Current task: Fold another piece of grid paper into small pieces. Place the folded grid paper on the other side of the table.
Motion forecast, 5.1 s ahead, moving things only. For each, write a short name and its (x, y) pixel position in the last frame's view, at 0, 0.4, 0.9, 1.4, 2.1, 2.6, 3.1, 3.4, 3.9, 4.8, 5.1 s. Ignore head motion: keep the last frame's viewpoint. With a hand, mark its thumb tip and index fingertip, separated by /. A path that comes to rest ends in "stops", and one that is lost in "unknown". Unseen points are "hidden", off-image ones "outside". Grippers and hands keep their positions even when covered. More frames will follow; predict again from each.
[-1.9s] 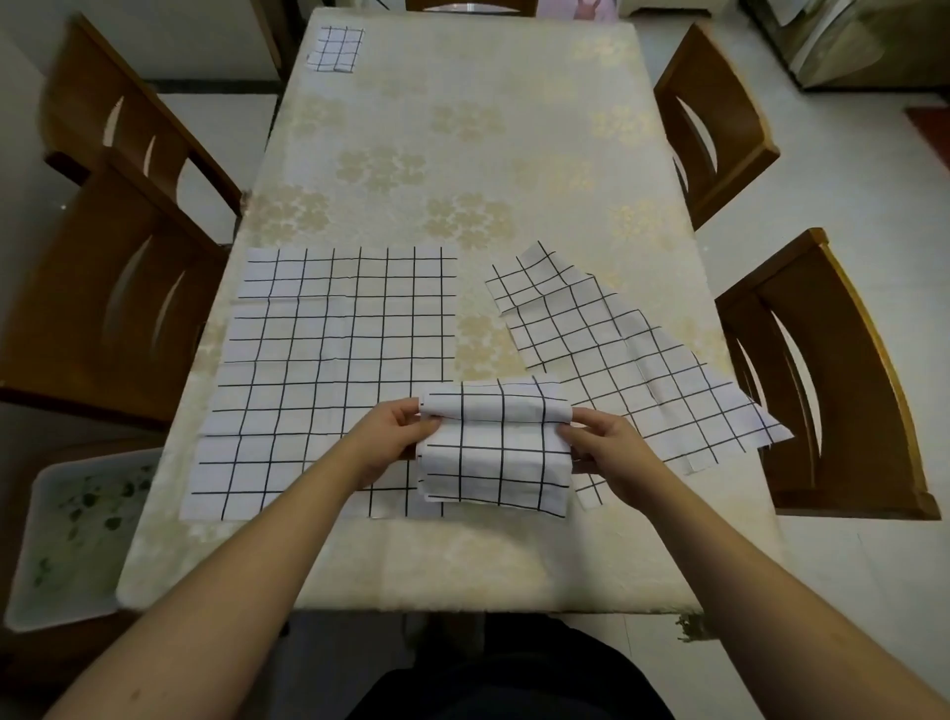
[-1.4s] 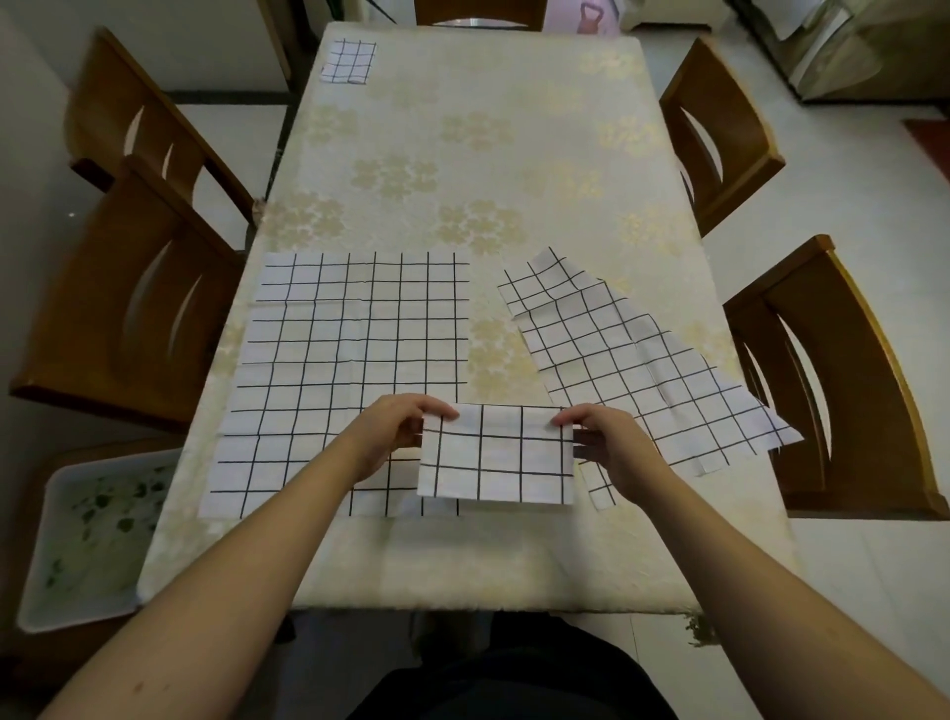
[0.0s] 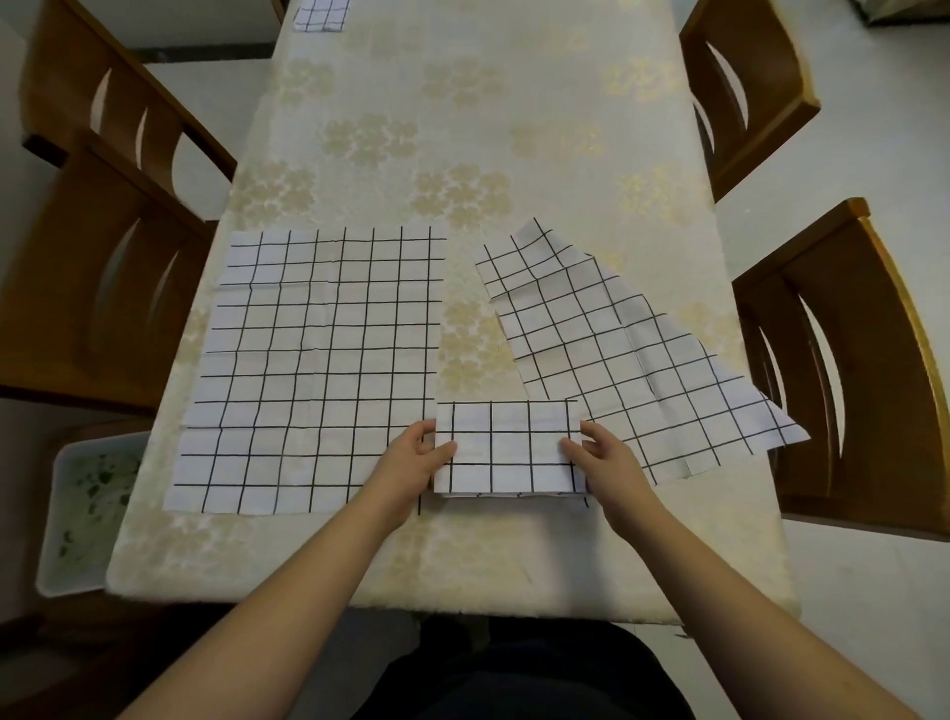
folded white grid paper: (509, 448) (519, 444) (511, 502) (564, 633) outside outside outside outside outside outside outside
left hand: (457, 439)/(442, 419) (470, 431)/(446, 410) (442, 485)/(429, 445) (484, 596)/(489, 537) outside outside outside outside outside outside outside
right hand: (561, 436)/(570, 420) (577, 445)/(580, 422) (588, 522)/(595, 495) (667, 686)/(686, 654) outside outside outside outside outside outside outside

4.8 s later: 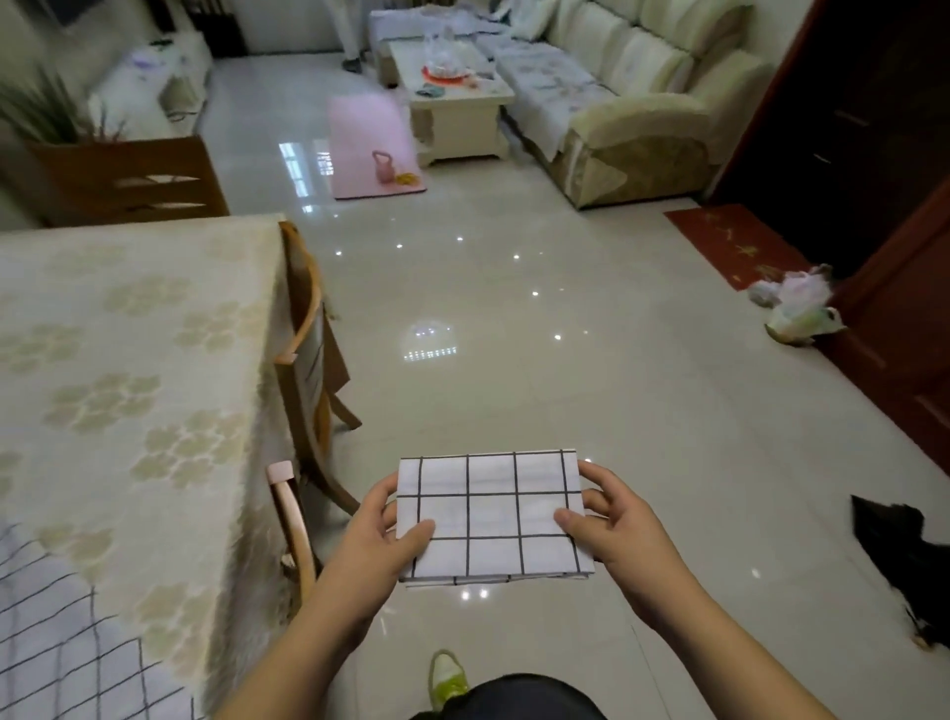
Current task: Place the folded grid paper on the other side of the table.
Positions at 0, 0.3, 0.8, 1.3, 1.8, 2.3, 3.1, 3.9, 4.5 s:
folded white grid paper: (491, 515) (428, 445) (427, 353) (455, 273) (408, 239) (362, 197) (367, 136) (287, 103) (249, 84)
left hand: (434, 525)/(422, 477) (374, 459)/(352, 413) (372, 355)/(363, 334) (414, 272)/(401, 259) (368, 243)/(358, 231) (329, 209)/(317, 191) (339, 144)/(326, 139) (262, 99)/(246, 101) (228, 93)/(214, 84)
right hand: (556, 513)/(565, 463) (490, 441)/(494, 398) (473, 346)/(474, 314) (490, 265)/(490, 244) (440, 227)/(435, 218) (393, 185)/(385, 176) (389, 126)/(385, 115) (308, 97)/(303, 89) (265, 74)/(258, 69)

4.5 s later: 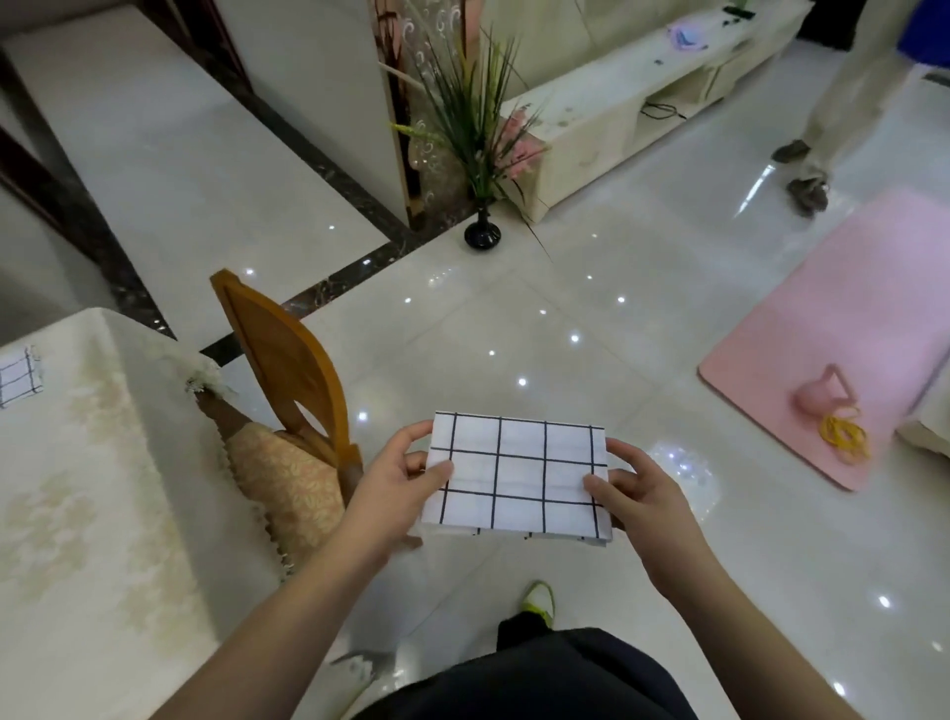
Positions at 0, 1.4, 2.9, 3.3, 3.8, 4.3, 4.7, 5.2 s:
folded white grid paper: (518, 477) (390, 212) (155, 157) (91, 143) (18, 184) outside outside outside
left hand: (451, 463)/(444, 423) (348, 224)/(329, 214) (121, 174)/(97, 172) (67, 163)/(46, 169) (18, 209)/outside outside outside (11, 367)/(8, 364)
right hand: (588, 477)/(593, 442) (422, 182)/(414, 166) (173, 128)/(159, 124) (104, 117)/(85, 114) (6, 157)/outside outside outside outside

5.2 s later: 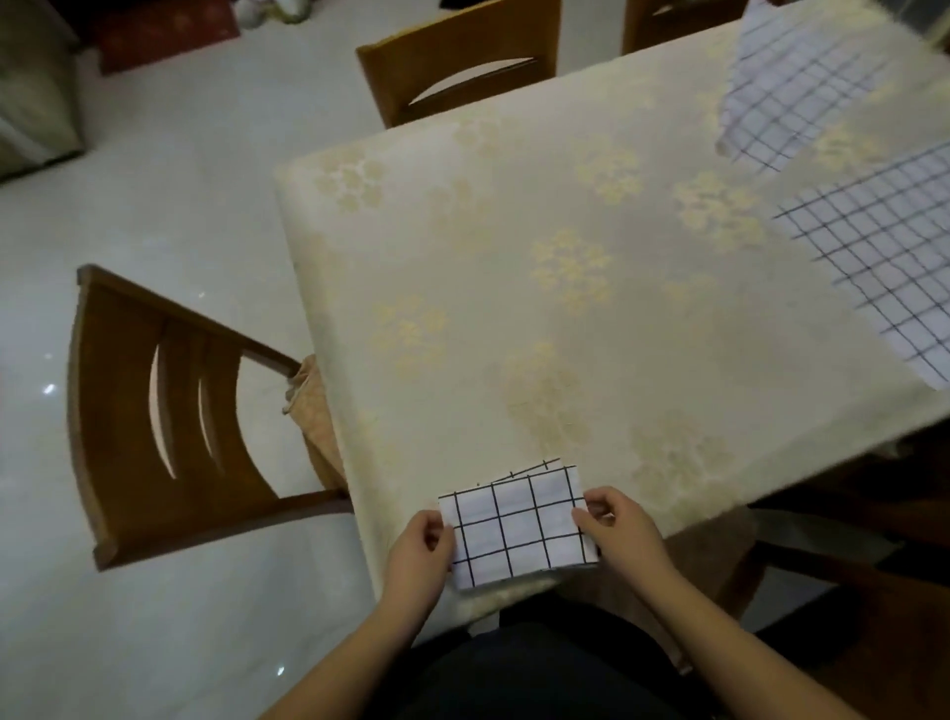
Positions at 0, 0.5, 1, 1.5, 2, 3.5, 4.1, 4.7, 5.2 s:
left hand: (449, 525)/(452, 529) (445, 524)/(448, 526) (478, 514)/(470, 497) (494, 528)/(467, 479) (498, 550)/(452, 482) outside outside outside outside
right hand: (574, 513)/(581, 502) (567, 496)/(571, 491) (559, 478)/(555, 458) (528, 502)/(530, 451) (532, 504)/(534, 447) outside/(131, 691) outside outside outside

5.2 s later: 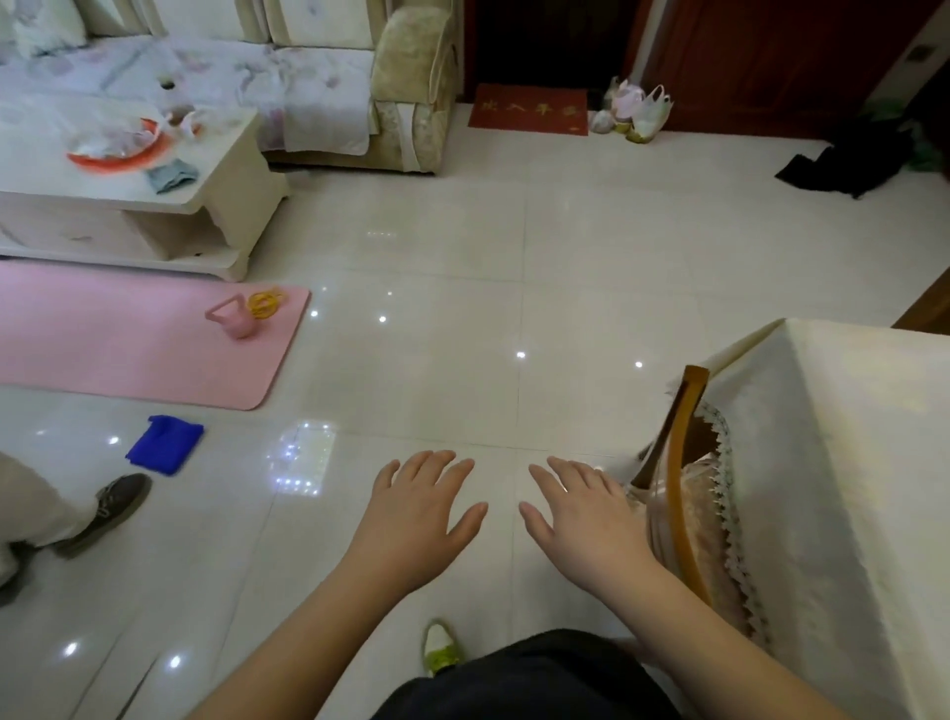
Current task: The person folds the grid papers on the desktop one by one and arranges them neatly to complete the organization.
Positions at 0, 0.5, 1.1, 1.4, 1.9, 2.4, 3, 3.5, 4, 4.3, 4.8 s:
left hand: (481, 501)/(471, 450) (537, 313)/(535, 300) (632, 158)/(631, 161) (646, 125)/(653, 128) (720, 117)/(724, 124) (848, 120)/(843, 134) outside outside outside outside outside
right hand: (522, 496)/(532, 454) (564, 330)/(571, 322) (668, 177)/(673, 191) (672, 161)/(681, 180) (743, 150)/(755, 167) (860, 153)/(865, 174) outside outside outside outside outside

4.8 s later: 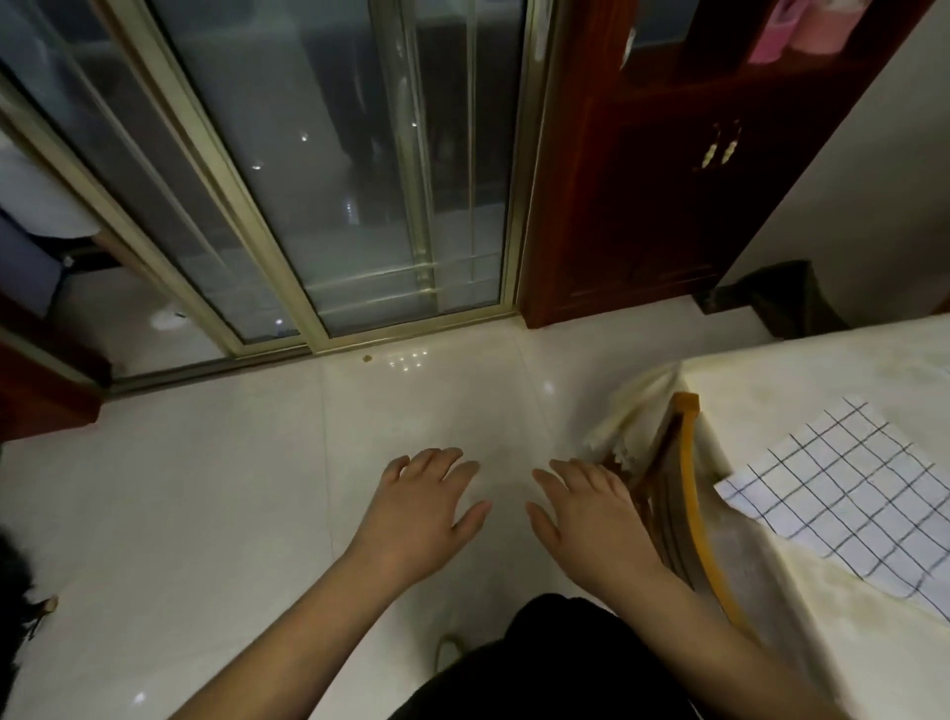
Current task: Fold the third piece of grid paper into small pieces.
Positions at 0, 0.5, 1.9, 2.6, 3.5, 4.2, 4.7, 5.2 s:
tapered white grid paper sheet: (868, 505) (868, 505) (868, 505) (868, 505) (887, 501) (877, 487) (867, 492) outside
left hand: (482, 506)/(468, 483) (566, 317)/(555, 307) (722, 223)/(730, 232) (874, 300)/(885, 331) (874, 343)/(883, 383) (851, 388)/(902, 422) (833, 362)/(849, 397) outside
right hand: (536, 517)/(547, 514) (590, 319)/(592, 319) (746, 239)/(749, 265) (893, 321)/(898, 364) (830, 390)/(845, 428) (800, 404)/(821, 444) (741, 397)/(779, 423) outside/(943, 480)

